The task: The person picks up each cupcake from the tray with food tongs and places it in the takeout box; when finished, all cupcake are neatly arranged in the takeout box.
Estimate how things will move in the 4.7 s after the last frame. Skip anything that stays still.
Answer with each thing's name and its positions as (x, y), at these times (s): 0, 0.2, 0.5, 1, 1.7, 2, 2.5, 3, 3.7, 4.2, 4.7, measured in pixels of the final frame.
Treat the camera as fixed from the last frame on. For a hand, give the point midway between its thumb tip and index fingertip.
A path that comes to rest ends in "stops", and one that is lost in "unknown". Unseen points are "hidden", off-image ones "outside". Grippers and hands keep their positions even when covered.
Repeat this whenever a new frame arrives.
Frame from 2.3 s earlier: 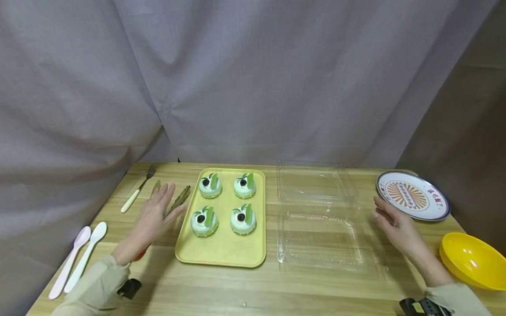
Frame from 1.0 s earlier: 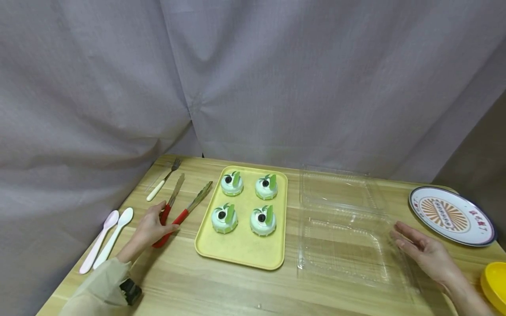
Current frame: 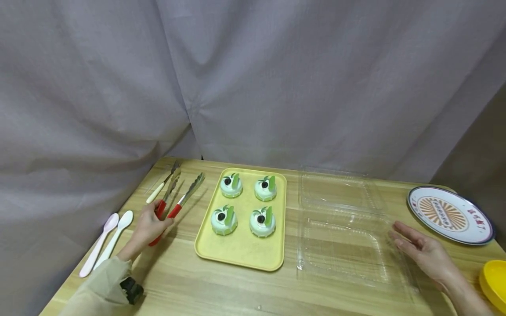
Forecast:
red-handled metal tongs: (172, 202) (169, 199) (172, 193) (188, 194) (185, 213) (182, 222) stops
left hand: (178, 211) (174, 205) (179, 200) (190, 203) (186, 221) (181, 227) (183, 229) stops

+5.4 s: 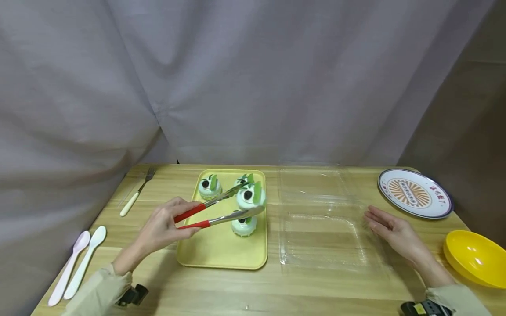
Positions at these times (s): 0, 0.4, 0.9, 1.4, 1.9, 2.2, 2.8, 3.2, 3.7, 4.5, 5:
red-handled metal tongs: (210, 212) (270, 222) (295, 230) (309, 236) (312, 238) (313, 240) (314, 242) (316, 244) (318, 247) (315, 237) (230, 216)
green frosted cupcake: (251, 197) (313, 213) (337, 225) (349, 236) (350, 240) (351, 242) (349, 244) (350, 246) (352, 249) stops
left hand: (209, 216) (268, 225) (294, 229) (307, 235) (311, 238) (312, 239) (312, 241) (314, 244) (315, 246) (310, 237) (231, 221)

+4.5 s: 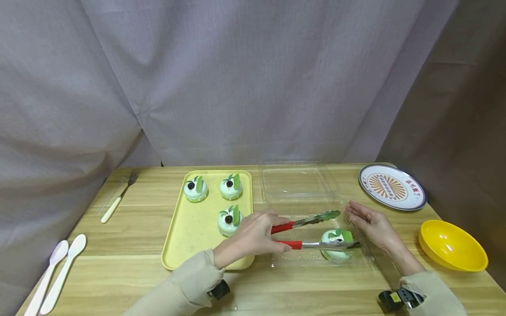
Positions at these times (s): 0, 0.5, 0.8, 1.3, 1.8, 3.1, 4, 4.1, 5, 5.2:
red-handled metal tongs: (300, 233) (217, 217) (188, 226) (188, 232) (189, 232) (220, 215) (272, 218) (273, 218) (277, 216) (278, 217)
green frosted cupcake: (230, 221) (230, 221) (230, 221) (230, 221) (230, 221) (263, 200) (313, 215) stops
left hand: (296, 234) (218, 223) (189, 230) (189, 235) (191, 234) (219, 218) (271, 216) (272, 216) (278, 217) (279, 217)

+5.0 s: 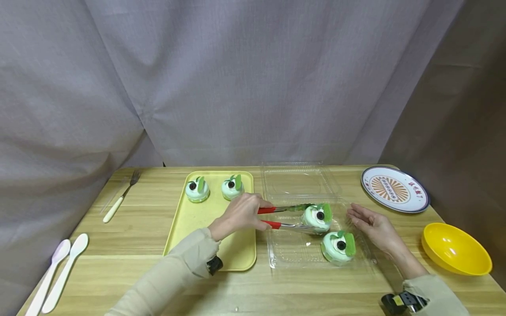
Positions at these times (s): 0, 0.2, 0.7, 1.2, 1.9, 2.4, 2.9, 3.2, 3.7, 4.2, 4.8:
left hand: (280, 218) (281, 218) (284, 219) (284, 219) (280, 219) (279, 219) (279, 218) (280, 217) (279, 220) (278, 218) (270, 213)

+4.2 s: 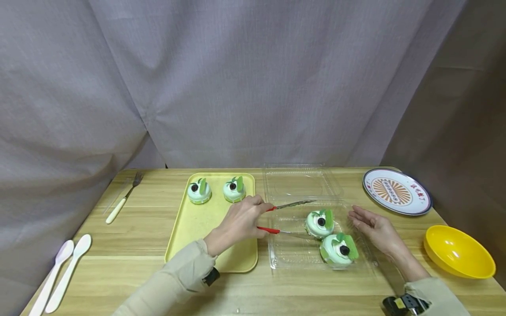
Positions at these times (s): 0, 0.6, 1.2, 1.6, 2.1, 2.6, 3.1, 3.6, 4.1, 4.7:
red-handled metal tongs: (280, 219) (272, 213) (224, 208) (169, 203) (164, 202) (163, 201) (164, 203) (164, 205) (173, 207) (252, 234)
green frosted cupcake: (199, 191) (199, 191) (199, 191) (199, 191) (199, 191) (198, 190) (199, 191) (199, 192) (211, 188) (295, 225)
left hand: (279, 220) (271, 214) (223, 211) (169, 208) (163, 205) (164, 203) (164, 206) (165, 208) (174, 211) (250, 235)

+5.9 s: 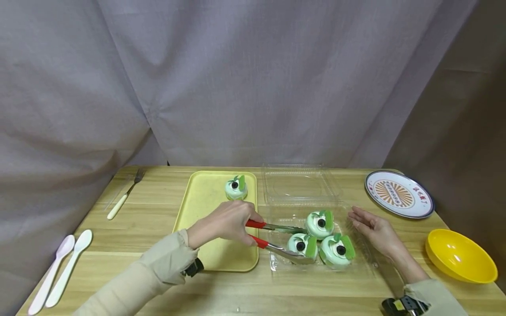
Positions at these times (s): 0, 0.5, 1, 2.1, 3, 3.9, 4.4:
red-handled metal tongs: (268, 235) (268, 233) (271, 238) (233, 191) (203, 195) (222, 201) (250, 215)
green frosted cupcake: (236, 188) (236, 188) (236, 188) (236, 188) (237, 187) (260, 190) (291, 210)
left hand: (266, 233) (267, 229) (270, 236) (231, 194) (203, 196) (221, 202) (249, 214)

